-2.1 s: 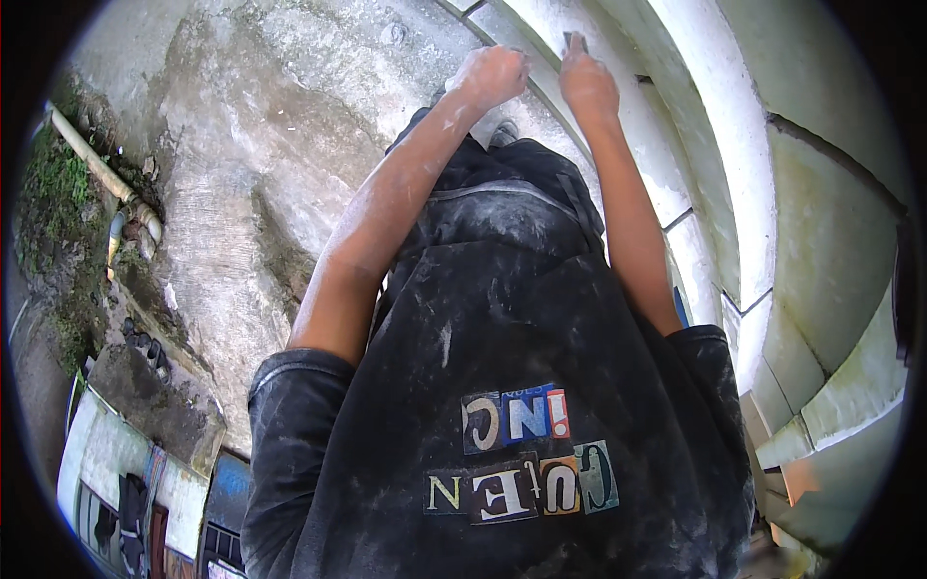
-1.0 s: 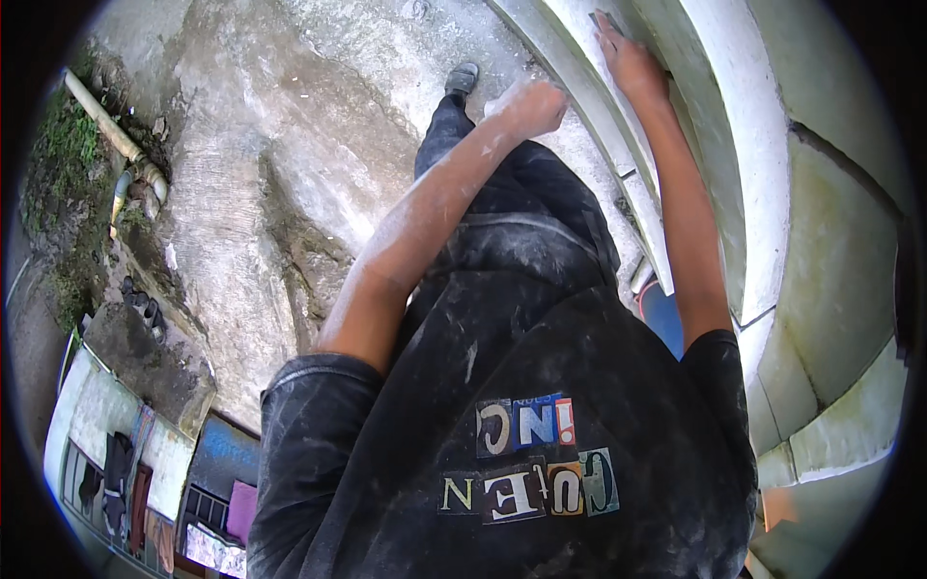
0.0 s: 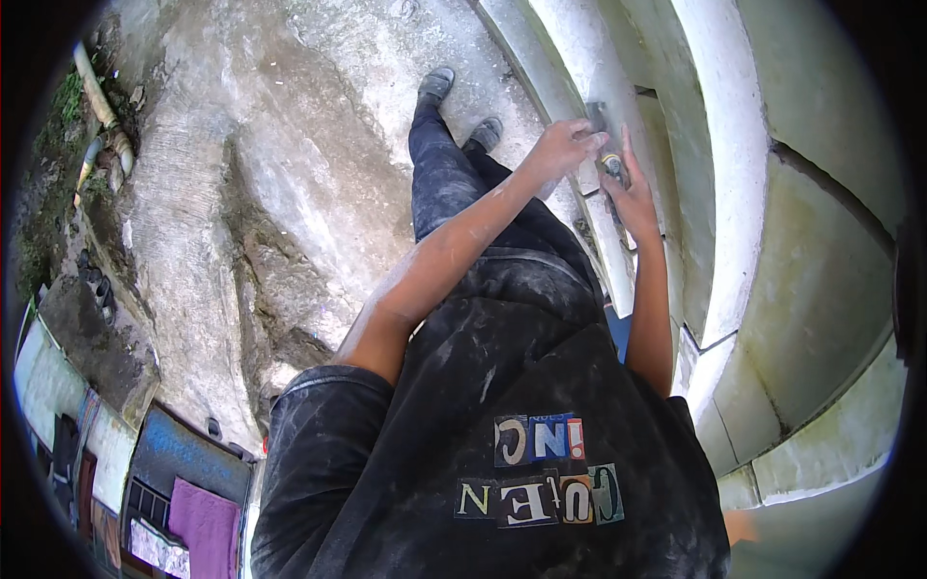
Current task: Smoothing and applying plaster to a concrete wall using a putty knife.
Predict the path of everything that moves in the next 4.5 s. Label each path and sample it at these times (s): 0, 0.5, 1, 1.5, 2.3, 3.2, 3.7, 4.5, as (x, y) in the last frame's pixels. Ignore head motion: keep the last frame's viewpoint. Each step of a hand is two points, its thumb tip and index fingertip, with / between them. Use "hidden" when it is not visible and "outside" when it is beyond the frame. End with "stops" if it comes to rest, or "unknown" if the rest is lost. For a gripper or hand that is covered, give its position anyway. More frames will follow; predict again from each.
putty knife with black and yellow handle: (607, 151) (610, 171) (596, 143) (595, 80) (618, 86) (618, 73) (600, 38) (579, 19)
folded dusty sandpaper: (549, 185) (537, 145) (536, 141) (398, 136) (357, 166) (337, 110) (342, 86) (357, 65)
left hand: (599, 142)/(596, 136) (569, 84)/(567, 95) (553, 83)/(555, 105) (367, 95)/(381, 97) (324, 136)/(336, 132) (308, 71)/(322, 69) (312, 44)/(328, 45) (332, 16)/(348, 16)
right hand: (601, 178)/(626, 129) (606, 194)/(620, 155) (595, 174)/(606, 141) (597, 109)/(606, 91) (612, 106)/(626, 91) (611, 89)/(626, 73) (595, 55)/(609, 41) (580, 30)/(594, 23)

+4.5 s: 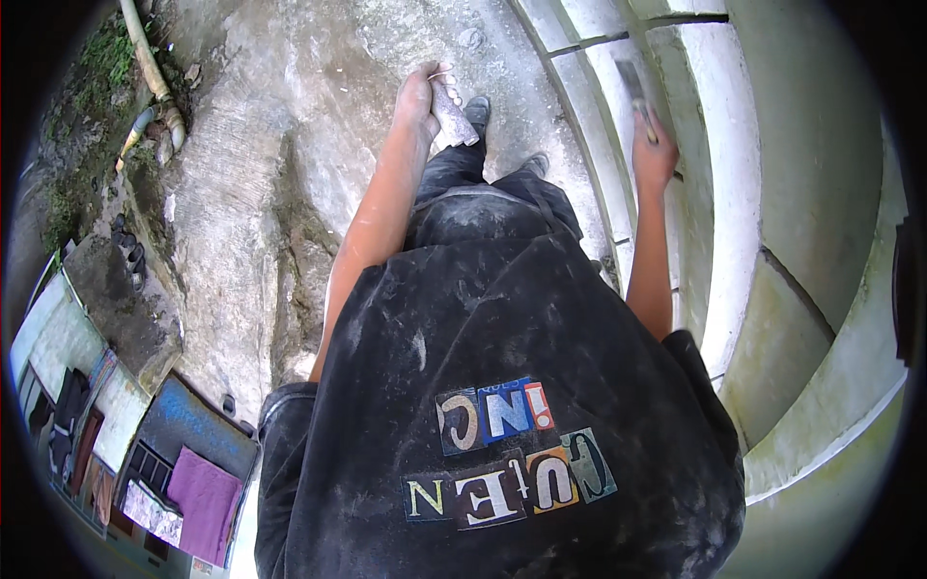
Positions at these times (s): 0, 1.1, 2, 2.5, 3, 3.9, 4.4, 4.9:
putty knife with black and yellow handle: (639, 103) (653, 146) (558, 103) (409, 129) (389, 217) (386, 202) (383, 190) (392, 217)
folded dusty sandpaper: (452, 114) (483, 95) (569, 152) (646, 126) (640, 132) (631, 112) (627, 83) (624, 67)
left hand: (434, 63)/(449, 66) (469, 48)/(482, 54) (542, 78)/(568, 98) (390, 121)/(419, 119) (367, 218)/(385, 205) (362, 206)/(385, 190) (361, 190)/(387, 178) (393, 201)/(398, 204)
right hand: (638, 114)/(650, 106) (648, 159)/(659, 150) (558, 156)/(569, 123) (634, 135)/(654, 117) (619, 133)/(638, 114) (606, 115)/(621, 94) (596, 84)/(610, 62) (601, 81)/(614, 56)

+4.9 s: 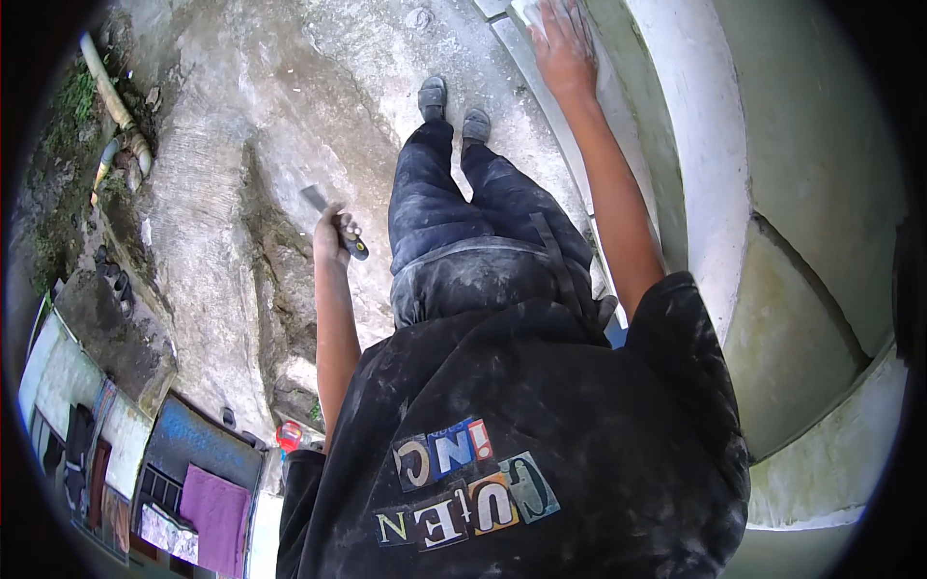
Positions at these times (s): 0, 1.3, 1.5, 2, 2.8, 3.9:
putty knife with black and yellow handle: (336, 221) (356, 229) (363, 221) (367, 227) (379, 232) (371, 240)
folded dusty sandpaper: (558, 17) (586, 87) (579, 31) (571, 80) (576, 72) (567, 12)
left hand: (334, 205)/(341, 207) (362, 229)/(365, 225) (367, 225)/(369, 222) (374, 226)/(376, 223) (384, 233)/(388, 231) (375, 242)/(378, 240)
right hand: (534, 37)/(544, 7) (553, 82)/(569, 53) (540, 46)/(559, 20) (554, 91)/(558, 64) (560, 90)/(567, 71) (542, 31)/(550, 2)

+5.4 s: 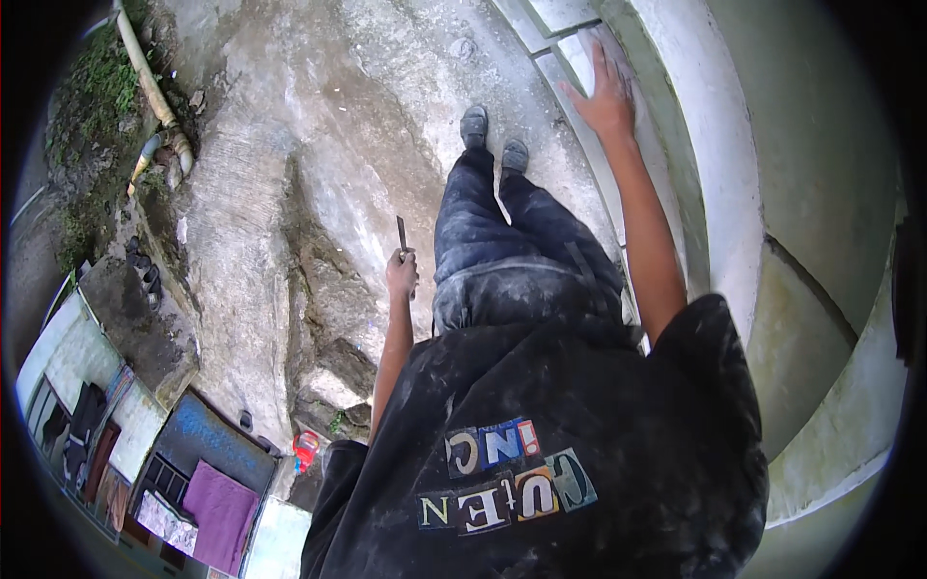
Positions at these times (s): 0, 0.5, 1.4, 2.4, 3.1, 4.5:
putty knife with black and yellow handle: (404, 253) (409, 240) (394, 250) (388, 256) (383, 244) (558, 134)
folded dusty sandpaper: (610, 67) (610, 65) (604, 68) (621, 119) (609, 66) (549, 121)
left hand: (411, 254)/(414, 252) (413, 243)/(416, 239) (401, 250)/(403, 246) (396, 256)/(398, 253) (391, 248)/(392, 243) (561, 111)/(563, 129)
right hand: (568, 91)/(603, 50) (568, 97)/(598, 57) (584, 81)/(589, 55) (596, 125)/(603, 102) (589, 83)/(598, 58) (549, 164)/(560, 139)

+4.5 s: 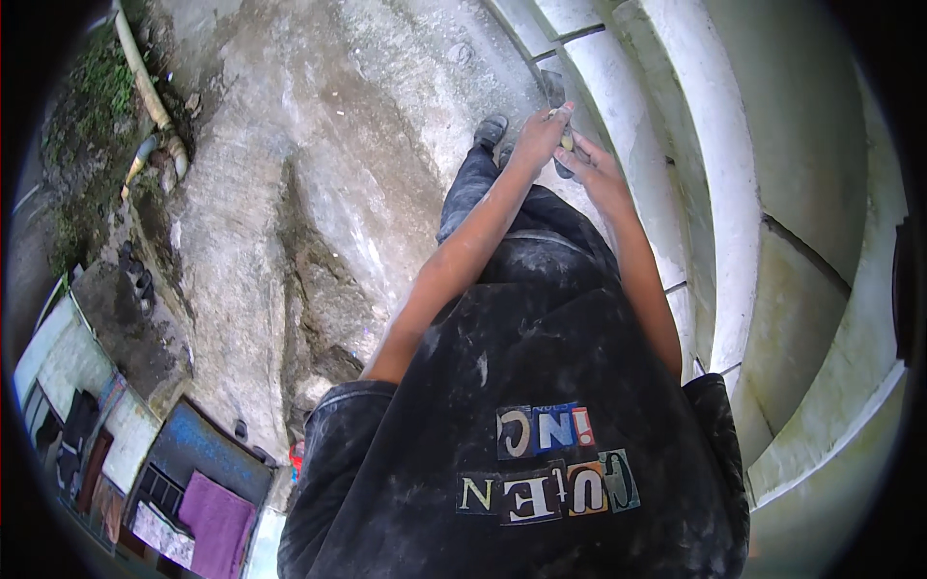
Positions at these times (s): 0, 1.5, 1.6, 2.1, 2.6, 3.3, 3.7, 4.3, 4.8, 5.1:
putty knife with black and yellow handle: (562, 127) (595, 115) (593, 116) (594, 111) (591, 116) (594, 111) (597, 97) (598, 114) (602, 102) (598, 111)
left hand: (565, 105)/(565, 123) (576, 122)/(596, 98) (578, 119)/(596, 99) (577, 110)/(586, 96) (578, 104)/(588, 91) (582, 100)/(594, 89) (581, 90)/(583, 78) (585, 106)/(586, 96) (590, 100)/(584, 87) (586, 97)/(589, 84)
right hand: (556, 155)/(564, 132) (583, 125)/(600, 111) (583, 125)/(599, 113) (583, 116)/(599, 106) (582, 117)/(599, 104) (586, 112)/(601, 103) (587, 103)/(601, 95) (591, 117)/(606, 108) (597, 110)/(612, 100) (593, 111)/(607, 99)

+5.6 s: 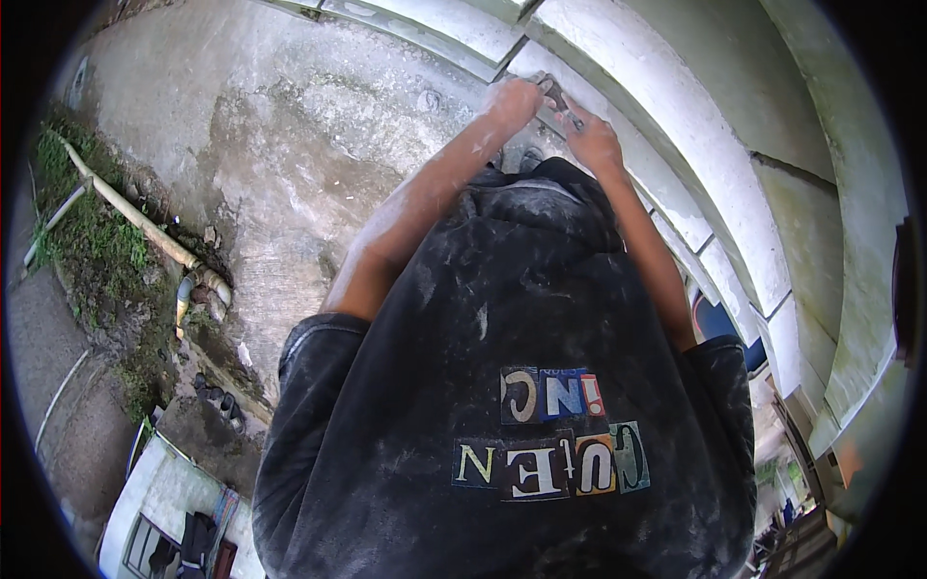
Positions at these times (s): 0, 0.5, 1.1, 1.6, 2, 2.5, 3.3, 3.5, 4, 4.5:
putty knife with black and yellow handle: (562, 104) (559, 111) (559, 97) (559, 113) (556, 113) (551, 90) (559, 101) (574, 103) (573, 90) (578, 121)
left hand: (548, 106)/(533, 102) (543, 108)/(543, 91) (544, 99)/(541, 86) (545, 106)/(547, 91) (545, 110)/(546, 88) (541, 97)/(536, 80) (549, 101)/(542, 82) (556, 103)/(558, 86) (566, 99)/(558, 79) (566, 115)/(566, 94)
right hand: (558, 121)/(565, 101) (554, 120)/(560, 99) (553, 111)/(563, 93) (553, 121)/(563, 101) (549, 119)/(558, 98) (545, 107)/(555, 88) (554, 110)/(562, 92) (561, 113)/(575, 96) (565, 102)/(578, 85) (568, 125)/(581, 107)

